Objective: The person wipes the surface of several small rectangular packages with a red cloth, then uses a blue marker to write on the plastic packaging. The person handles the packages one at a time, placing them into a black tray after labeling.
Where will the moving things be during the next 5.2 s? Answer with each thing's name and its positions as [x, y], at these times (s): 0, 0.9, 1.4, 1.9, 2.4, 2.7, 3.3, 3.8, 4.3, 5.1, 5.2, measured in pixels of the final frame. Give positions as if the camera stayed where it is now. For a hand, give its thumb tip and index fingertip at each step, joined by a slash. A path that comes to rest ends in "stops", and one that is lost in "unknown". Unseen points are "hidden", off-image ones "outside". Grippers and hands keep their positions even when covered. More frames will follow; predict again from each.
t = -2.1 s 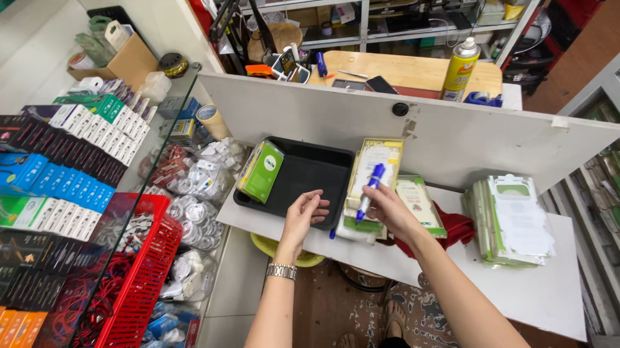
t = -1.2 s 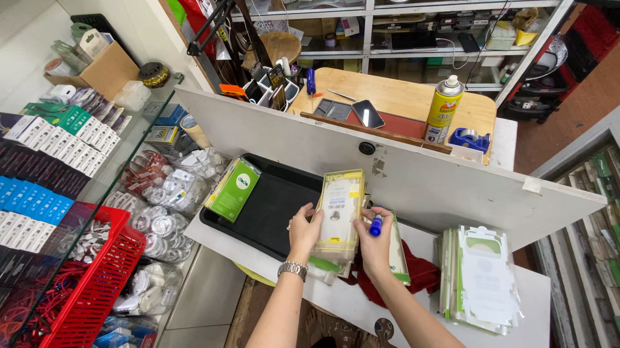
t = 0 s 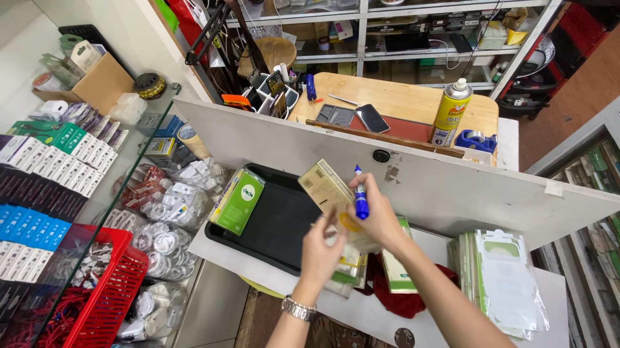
blue marker: [360, 194] [375, 202] [369, 205] [383, 197] [377, 204] [379, 203] [380, 202] [385, 196] [385, 197] [431, 185] [420, 194]
clear yellowish package with white insert: [334, 201] [359, 199] [359, 202] [360, 201] [361, 203] [360, 203] [360, 203] [360, 203] [361, 204] [358, 208] [353, 203]
left hand: [348, 230]/[334, 200] [345, 218]/[344, 205] [348, 219]/[345, 204] [348, 220]/[347, 206] [349, 220]/[348, 205] [349, 219]/[347, 203] [349, 220]/[348, 205] [348, 221]/[347, 206] [348, 220]/[347, 205] [345, 224]/[344, 210] [339, 223]/[339, 209]
right hand: [345, 205]/[355, 185] [349, 209]/[353, 204] [345, 212]/[352, 209] [356, 202]/[361, 203] [351, 208]/[358, 207] [354, 205]/[360, 205] [354, 206]/[361, 205] [359, 201]/[365, 201] [359, 201]/[366, 201] [405, 179]/[405, 178] [402, 182]/[403, 169]

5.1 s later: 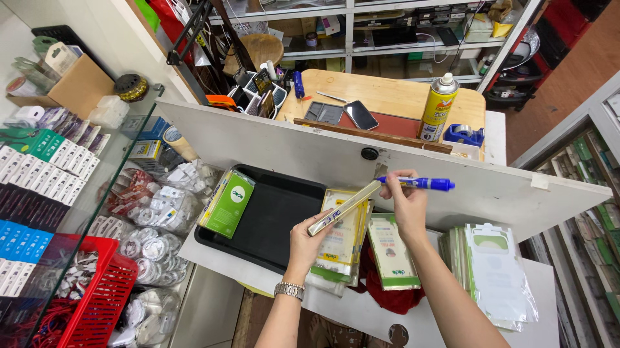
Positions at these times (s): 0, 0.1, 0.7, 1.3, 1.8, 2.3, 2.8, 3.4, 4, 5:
blue marker: [415, 182] [404, 191] [336, 209] [261, 250] [259, 209] [243, 208] [310, 204] [379, 232] [364, 209] [378, 212]
clear yellowish package with white insert: [345, 207] [339, 202] [297, 230] [239, 217] [244, 192] [237, 193] [239, 206] stops
clear package with yellow border: [341, 235] [341, 235] [341, 235] [341, 235] [341, 235] [341, 235] [341, 235] [344, 222] [337, 213] [360, 212]
left hand: [332, 223]/[331, 209] [326, 223]/[325, 209] [270, 240]/[253, 223] [251, 224]/[259, 222] [234, 207]/[227, 199] [216, 210]/[205, 194] [296, 201]/[296, 197] [361, 245]/[323, 211] [331, 229]/[274, 200] [341, 230]/[343, 214]
right hand: [390, 176]/[389, 176] [386, 179]/[387, 167] [316, 217]/[313, 195] [244, 256]/[249, 232] [245, 205]/[251, 201] [234, 207]/[239, 199] [302, 192]/[305, 184] [371, 227]/[375, 215] [358, 215]/[356, 193] [353, 217]/[357, 214]

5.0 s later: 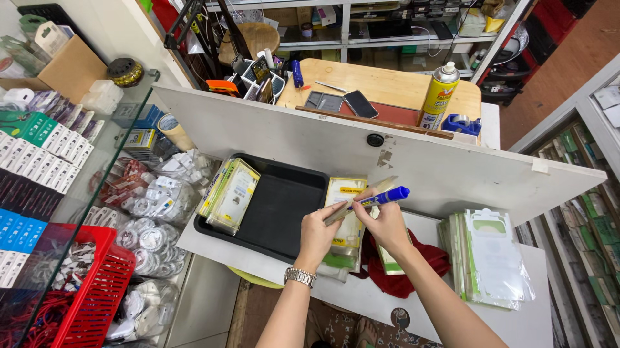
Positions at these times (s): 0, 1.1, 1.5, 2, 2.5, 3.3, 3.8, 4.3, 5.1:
blue marker: [380, 199] [386, 197] [383, 198] [391, 196] [390, 196] [388, 195] [393, 194] [412, 188] [271, 165]
clear package with yellow border: [360, 199] [361, 201] [362, 200] [361, 201] [362, 201] [362, 201] [363, 201] [354, 203] [244, 188]
left hand: [342, 218]/[344, 201] [343, 219]/[345, 202] [346, 218]/[347, 202] [345, 218]/[347, 202] [346, 219]/[347, 203] [346, 219]/[347, 203] [348, 219]/[348, 202] [344, 218]/[344, 201] [232, 208]/[226, 202]
right hand: [355, 204]/[359, 201] [361, 201]/[365, 200] [361, 203]/[365, 201] [366, 198]/[369, 198] [367, 198]/[370, 197] [367, 198]/[372, 198] [369, 197]/[374, 197] [385, 183]/[386, 179] [260, 160]/[261, 153]

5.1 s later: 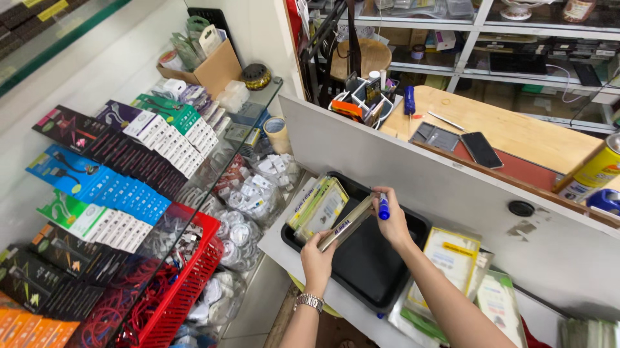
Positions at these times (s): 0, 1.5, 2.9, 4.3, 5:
blue marker: [384, 205] [454, 267] [546, 310] [575, 284] [558, 290]
clear package with yellow labels: [446, 268] [446, 268] [449, 283] [472, 279] [491, 275]
left hand: [335, 240]/[329, 231] [413, 251]/[411, 248] [441, 287]/[452, 281] [466, 300]/[458, 289] [485, 299]/[486, 287]
right hand: [373, 198]/[375, 189] [440, 248]/[438, 238] [514, 292]/[525, 271] [544, 280]/[534, 273] [522, 285]/[526, 284]

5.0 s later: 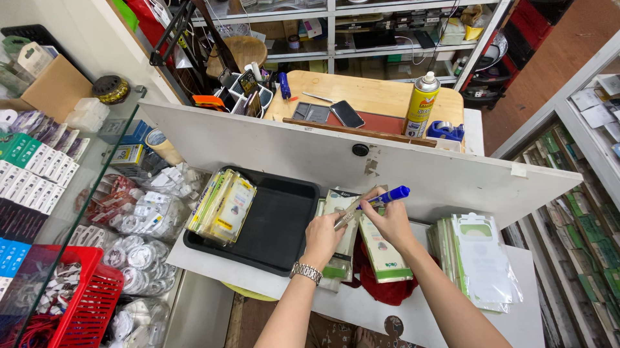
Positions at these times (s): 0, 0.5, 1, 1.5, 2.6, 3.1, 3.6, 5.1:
blue marker: [385, 197] [381, 200] [384, 199] [389, 197] [390, 195] [393, 194] [388, 195] [264, 211]
clear package with yellow labels: [356, 207] [357, 207] [357, 207] [357, 208] [357, 207] [357, 208] [356, 208] [234, 208]
left hand: [346, 225]/[345, 215] [346, 225]/[346, 216] [347, 225]/[346, 216] [347, 225]/[347, 215] [347, 226]/[347, 216] [347, 226]/[347, 217] [347, 226]/[347, 217] [229, 220]/[221, 212]
right hand: [361, 202]/[366, 201] [359, 205]/[363, 202] [361, 203]/[366, 202] [366, 200]/[370, 201] [369, 198]/[373, 199] [371, 197]/[376, 197] [365, 199]/[368, 197] [252, 210]/[252, 204]

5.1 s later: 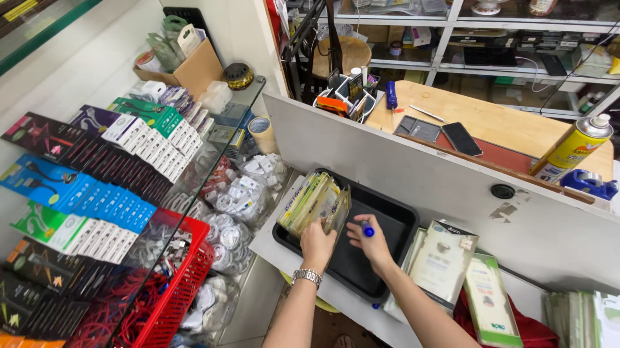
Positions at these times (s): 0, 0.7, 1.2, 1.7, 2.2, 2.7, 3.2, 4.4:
blue marker: [367, 229] [359, 224] [478, 259] [481, 281] [510, 278] [541, 278] [493, 270] [511, 270]
clear package with black trim: [441, 263] [441, 263] [440, 267] [448, 260] [459, 256] [452, 252] [446, 267] [459, 263]
left hand: [332, 229]/[325, 218] [344, 218]/[336, 202] [432, 258]/[422, 246] [441, 265]/[426, 248] [464, 270]/[456, 257] [458, 276]/[451, 263] [440, 275]/[424, 252] [457, 280]/[450, 265]
right hand: [356, 225]/[356, 219] [350, 223]/[351, 212] [470, 253]/[478, 242] [460, 274]/[486, 262] [494, 267]/[508, 256] [519, 260]/[512, 247] [485, 273]/[484, 259] [483, 266]/[483, 260]

